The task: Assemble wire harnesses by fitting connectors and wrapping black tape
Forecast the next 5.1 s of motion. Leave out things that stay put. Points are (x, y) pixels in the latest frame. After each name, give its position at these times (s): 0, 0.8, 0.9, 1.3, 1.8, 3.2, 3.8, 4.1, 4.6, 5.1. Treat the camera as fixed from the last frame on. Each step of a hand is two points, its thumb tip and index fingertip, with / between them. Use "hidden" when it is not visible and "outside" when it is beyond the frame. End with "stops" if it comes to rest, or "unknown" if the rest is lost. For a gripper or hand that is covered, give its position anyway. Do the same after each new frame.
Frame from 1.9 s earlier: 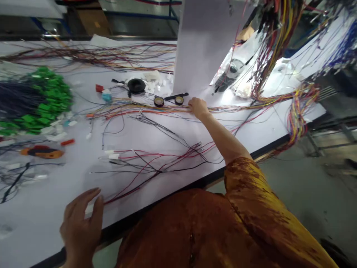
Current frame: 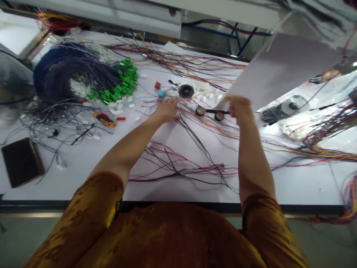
black tape roll: (200, 112) (200, 112) (200, 112) (200, 112) (200, 112) (200, 112) (200, 112) (200, 112) (200, 111) (174, 134)
yellow wire: (215, 97) (192, 151) (192, 153) (177, 154) (180, 163) (191, 175) (191, 176) (198, 172) (200, 164) (196, 168)
left hand: (179, 117)/(178, 101) (190, 136)/(189, 142) (186, 136)/(186, 141) (145, 135)/(147, 138) (120, 166)/(116, 170) (108, 181)/(110, 176) (114, 183)/(114, 178) (117, 182)/(116, 174) (122, 175)/(119, 170) (121, 172)/(118, 168)
right hand: (230, 99)/(224, 103) (198, 160)/(193, 162) (198, 162)/(194, 163) (200, 167)/(199, 165) (218, 150)/(223, 152) (127, 175)/(131, 176) (124, 180)/(128, 184) (119, 179)/(123, 181) (206, 113)/(204, 114) unknown

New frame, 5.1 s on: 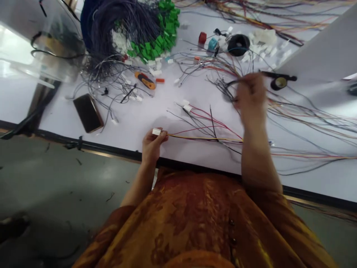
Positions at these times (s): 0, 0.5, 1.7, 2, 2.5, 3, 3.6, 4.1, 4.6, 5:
black tape roll: (217, 102) (176, 132) (179, 127) (179, 126) (178, 138) (192, 134) (203, 125) (205, 130) (204, 129) (197, 132)
yellow wire: (245, 139) (242, 142) (244, 143) (243, 140) (242, 138) (242, 135) (242, 133) (245, 137) (248, 137) (247, 132)
left hand: (166, 132)/(161, 129) (167, 137)/(163, 133) (172, 138)/(170, 138) (165, 128)/(165, 127) (167, 128)/(168, 128) (169, 128)/(169, 129) (172, 130)/(172, 127) (192, 128)/(190, 126) (200, 143)/(197, 142) (186, 129)/(187, 130)

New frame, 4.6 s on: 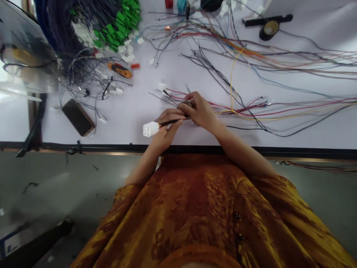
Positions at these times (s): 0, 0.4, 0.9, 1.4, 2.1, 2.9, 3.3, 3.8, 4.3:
black tape roll: (188, 105) (180, 110) (182, 114) (199, 102) (192, 106) (197, 121) (199, 122) (195, 122) (196, 118)
yellow wire: (232, 100) (230, 94) (227, 91) (228, 87) (230, 89) (223, 91) (226, 89) (221, 91) (216, 84)
left hand: (180, 118)/(180, 119) (163, 106)/(168, 109) (161, 103)/(167, 106) (172, 109)/(175, 109) (185, 110)/(187, 111) (179, 101)/(179, 107) (191, 111)/(186, 110) (189, 106)/(184, 110) (194, 104)/(189, 107)
right hand: (181, 105)/(185, 104) (184, 123)/(181, 118) (189, 121)/(186, 118) (199, 94)/(198, 95) (200, 113)/(197, 112) (196, 125)/(194, 116) (198, 129)/(196, 117) (197, 130)/(192, 123) (212, 108)/(208, 105)

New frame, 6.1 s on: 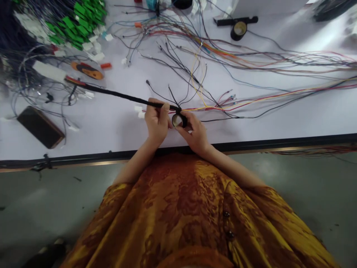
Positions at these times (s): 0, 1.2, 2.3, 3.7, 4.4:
black tape roll: (178, 120) (178, 111) hidden (237, 71) (237, 71)
wire harness with white connectors: (176, 109) (179, 120) (174, 123) (176, 120) (177, 112)
yellow wire: (192, 80) (191, 79) (192, 97) (181, 84) (181, 84)
left hand: (167, 103)/(163, 107) (180, 127)/(180, 125) (181, 116)/(174, 122) (157, 133)/(165, 131) (147, 117)/(144, 113)
right hand: (176, 127)/(176, 113) (181, 115)/(181, 115) (178, 137)/(178, 141) (176, 115)/(169, 117) (185, 98)/(185, 92)

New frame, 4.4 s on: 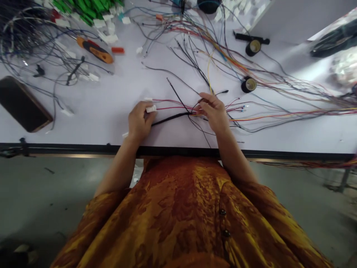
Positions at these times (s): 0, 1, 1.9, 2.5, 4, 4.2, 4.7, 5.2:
wire harness with white connectors: (189, 113) (181, 114) (178, 115) (178, 115) (185, 114) (181, 115) (177, 117) (178, 116)
left hand: (157, 113)/(154, 108) (147, 95)/(152, 96) (146, 89)/(152, 99) (146, 91)/(152, 99) (148, 95)/(148, 96) (148, 95)/(150, 97) (144, 91)/(153, 101) (148, 97)/(154, 104)
right hand: (200, 100)/(199, 94) (170, 108)/(169, 112) (172, 109)/(171, 112) (174, 107)/(174, 111) (175, 89)/(176, 95) (166, 112)/(170, 113) (172, 111)/(172, 115) (171, 108)/(173, 115)

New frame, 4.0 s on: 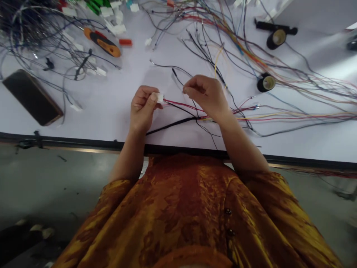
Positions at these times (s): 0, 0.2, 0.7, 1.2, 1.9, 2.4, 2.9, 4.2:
wire harness with white connectors: (194, 115) (189, 115) (185, 116) (186, 116) (186, 117) (188, 119) (192, 122) (193, 117)
left hand: (156, 93)/(156, 93) (157, 92)/(158, 94) (152, 88)/(161, 98) (156, 94)/(161, 102) (162, 104)/(168, 106) (161, 105)/(167, 105) (162, 106)/(167, 106) (157, 101)/(160, 104)
right hand: (185, 87)/(186, 94) (174, 111)/(178, 112) (180, 110)/(180, 114) (180, 107)/(181, 114) (178, 110)/(179, 110) (175, 111)/(176, 107) (175, 112)/(179, 116) (175, 102)/(180, 108)

